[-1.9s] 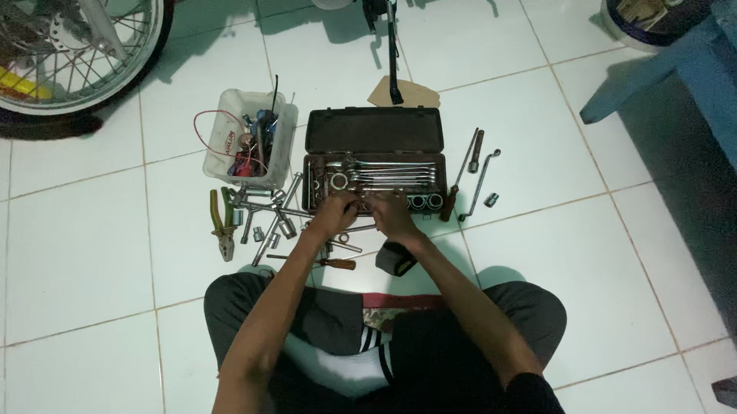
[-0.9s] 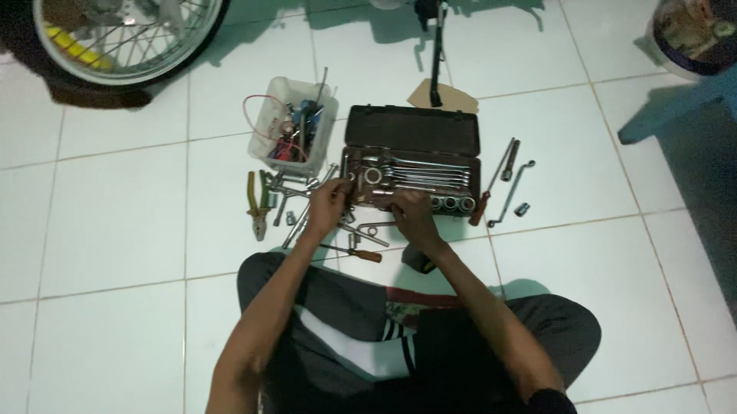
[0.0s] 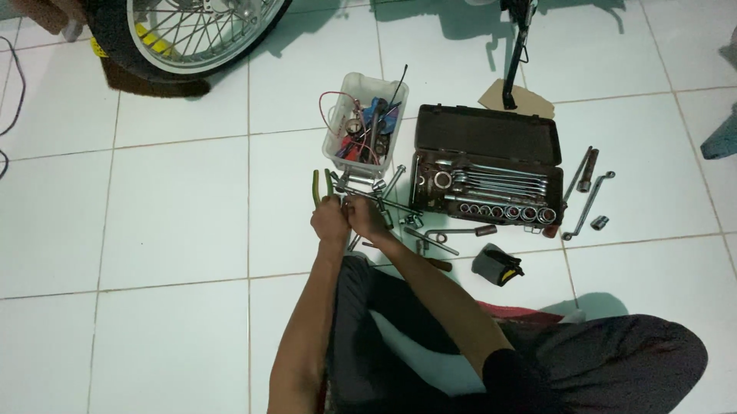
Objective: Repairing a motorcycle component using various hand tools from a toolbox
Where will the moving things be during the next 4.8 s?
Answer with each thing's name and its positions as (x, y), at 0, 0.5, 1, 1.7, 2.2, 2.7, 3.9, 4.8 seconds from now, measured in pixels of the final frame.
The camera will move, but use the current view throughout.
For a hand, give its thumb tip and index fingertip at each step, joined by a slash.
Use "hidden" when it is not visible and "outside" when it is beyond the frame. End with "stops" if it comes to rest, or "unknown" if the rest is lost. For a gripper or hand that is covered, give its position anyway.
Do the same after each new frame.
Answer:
chrome deep socket: (343, 204) (351, 203) (368, 200) (485, 233) (478, 254) (482, 250) hidden hidden
left hand: (341, 211)/(337, 204) (349, 205)/(347, 204) (374, 207)/(365, 195) (480, 240)/(479, 216) (483, 261)/(478, 244) (489, 259)/(491, 246) (456, 198)/(460, 196) (503, 210)/(510, 211)
right hand: (348, 205)/(342, 203) (358, 201)/(349, 192) (378, 209)/(376, 191) (489, 249)/(499, 223) (483, 267)/(483, 249) (486, 258)/(484, 240) (491, 209)/(489, 203) (513, 215)/(511, 210)

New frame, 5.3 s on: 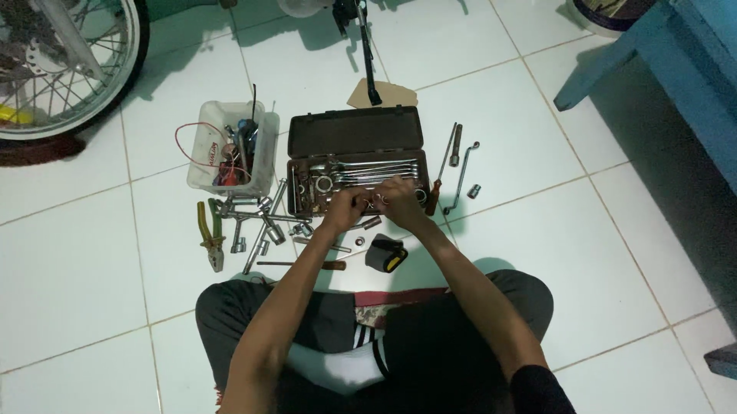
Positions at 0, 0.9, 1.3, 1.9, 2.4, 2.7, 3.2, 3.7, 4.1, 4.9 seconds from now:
grey and yellow sponge pad: (386, 253) (386, 253) (386, 253) (383, 253) (385, 245) (391, 241) (391, 236) (387, 221) (390, 223) (367, 227)
left hand: (365, 200)/(373, 194) (331, 199)/(338, 201) (332, 199)/(337, 198) (333, 214)/(328, 225) (347, 265)/(349, 265) (355, 270)/(353, 255) (372, 262)/(369, 250) (361, 233)/(371, 229) (350, 252)/(346, 236) (335, 246)/(335, 234)
right hand: (376, 199)/(371, 196) (358, 209)/(359, 207) (352, 194)/(351, 195) (373, 233)/(371, 230) (385, 248)/(388, 238) (395, 242)/(391, 232) (393, 234)/(397, 219) (374, 243)/(385, 226) (385, 233)/(388, 219) (366, 241)/(363, 221)

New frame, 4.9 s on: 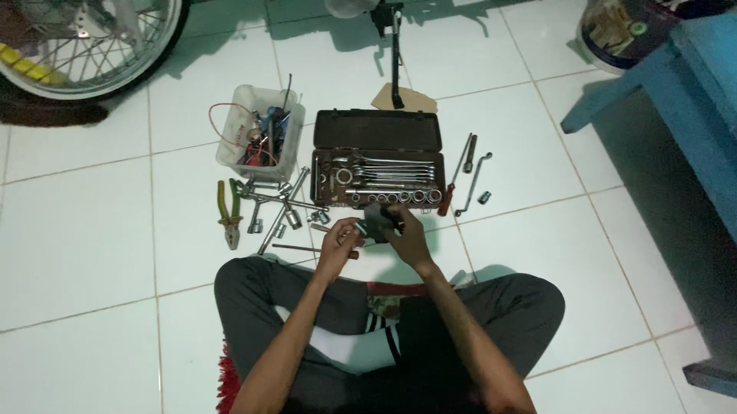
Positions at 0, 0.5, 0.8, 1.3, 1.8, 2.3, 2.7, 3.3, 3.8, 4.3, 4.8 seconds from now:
grey and yellow sponge pad: (379, 222) (377, 233) (371, 236) (372, 239) (368, 241) (374, 239) stops
left hand: (357, 231)/(357, 221) (364, 244)/(356, 225) (355, 238)/(348, 223) (358, 244)/(352, 227) (355, 246)/(351, 229) (357, 239)/(348, 222) (355, 242)/(351, 224) (362, 246)/(360, 231) (354, 241)/(352, 227) (360, 242)/(350, 224) (363, 247)/(356, 227)
right hand: (387, 229)/(386, 210) (382, 237)/(381, 220) (371, 242)/(371, 226) (368, 245)/(368, 231) (369, 247)/(367, 234) (378, 243)/(378, 228) (378, 241)/(381, 227) (380, 239)/(383, 227) (378, 240)/(382, 227) (377, 244)/(377, 229) (374, 241)/(374, 226)

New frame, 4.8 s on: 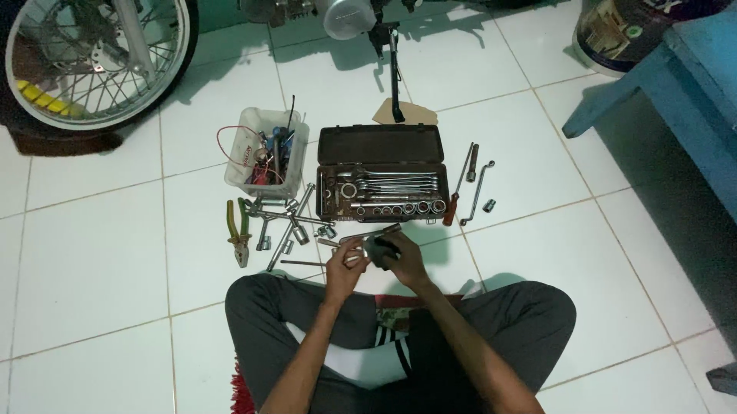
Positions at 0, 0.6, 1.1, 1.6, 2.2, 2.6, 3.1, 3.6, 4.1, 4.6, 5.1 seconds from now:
grey and yellow sponge pad: (379, 251) (385, 245) (376, 251) (377, 251) (386, 228) (391, 193) (382, 168) (384, 172) (383, 174) (392, 188) (388, 189)
chrome deep socket: (364, 248) (368, 245) (360, 245) (360, 245) (364, 223) (368, 186) (358, 162) (360, 165) (354, 167) (364, 173) (363, 176)
left hand: (368, 258)/(360, 238) (369, 255)/(362, 237) (360, 252)/(355, 238) (359, 249)/(355, 237) (367, 233)/(359, 219) (372, 195)/(362, 181) (358, 174)/(351, 155) (363, 175)/(355, 155) (354, 180)/(346, 160) (368, 190)/(357, 160) (361, 191)/(353, 160)
right hand: (379, 251)/(378, 236) (387, 246)/(389, 230) (379, 253)/(379, 237) (380, 253)/(381, 237) (394, 232)/(390, 213) (388, 198)/(397, 176) (381, 172)/(390, 154) (385, 179)/(396, 157) (384, 186)/(384, 156) (398, 201)/(395, 170) (396, 202)/(391, 173)

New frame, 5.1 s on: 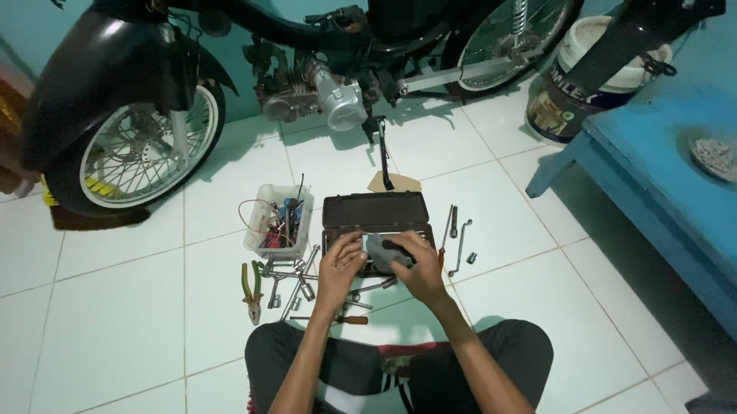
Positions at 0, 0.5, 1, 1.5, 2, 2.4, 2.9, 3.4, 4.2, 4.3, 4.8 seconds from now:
grey and yellow sponge pad: (385, 252) (389, 244) (379, 242) (385, 239) (387, 244) (383, 243) (386, 234) (382, 241) (387, 242) stops
right hand: (392, 262)/(386, 239) (394, 252)/(388, 230) (387, 251)/(379, 230) (393, 250)/(384, 227) (391, 253)/(385, 232) (390, 251)/(381, 231) (387, 242)/(386, 220) (389, 250)/(382, 226) (390, 250)/(388, 228) stops

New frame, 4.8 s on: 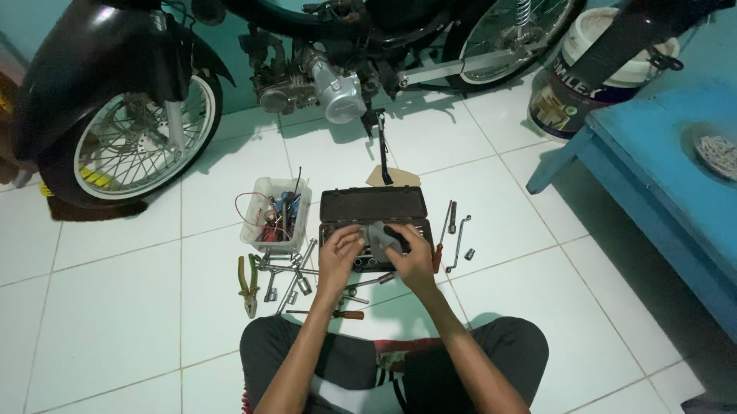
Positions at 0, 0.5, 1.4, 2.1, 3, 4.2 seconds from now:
right hand: (389, 248)/(386, 227) (385, 254)/(378, 231) (382, 255)/(377, 234) (385, 247)/(382, 227) (384, 252)/(381, 231) (388, 254)/(375, 240)

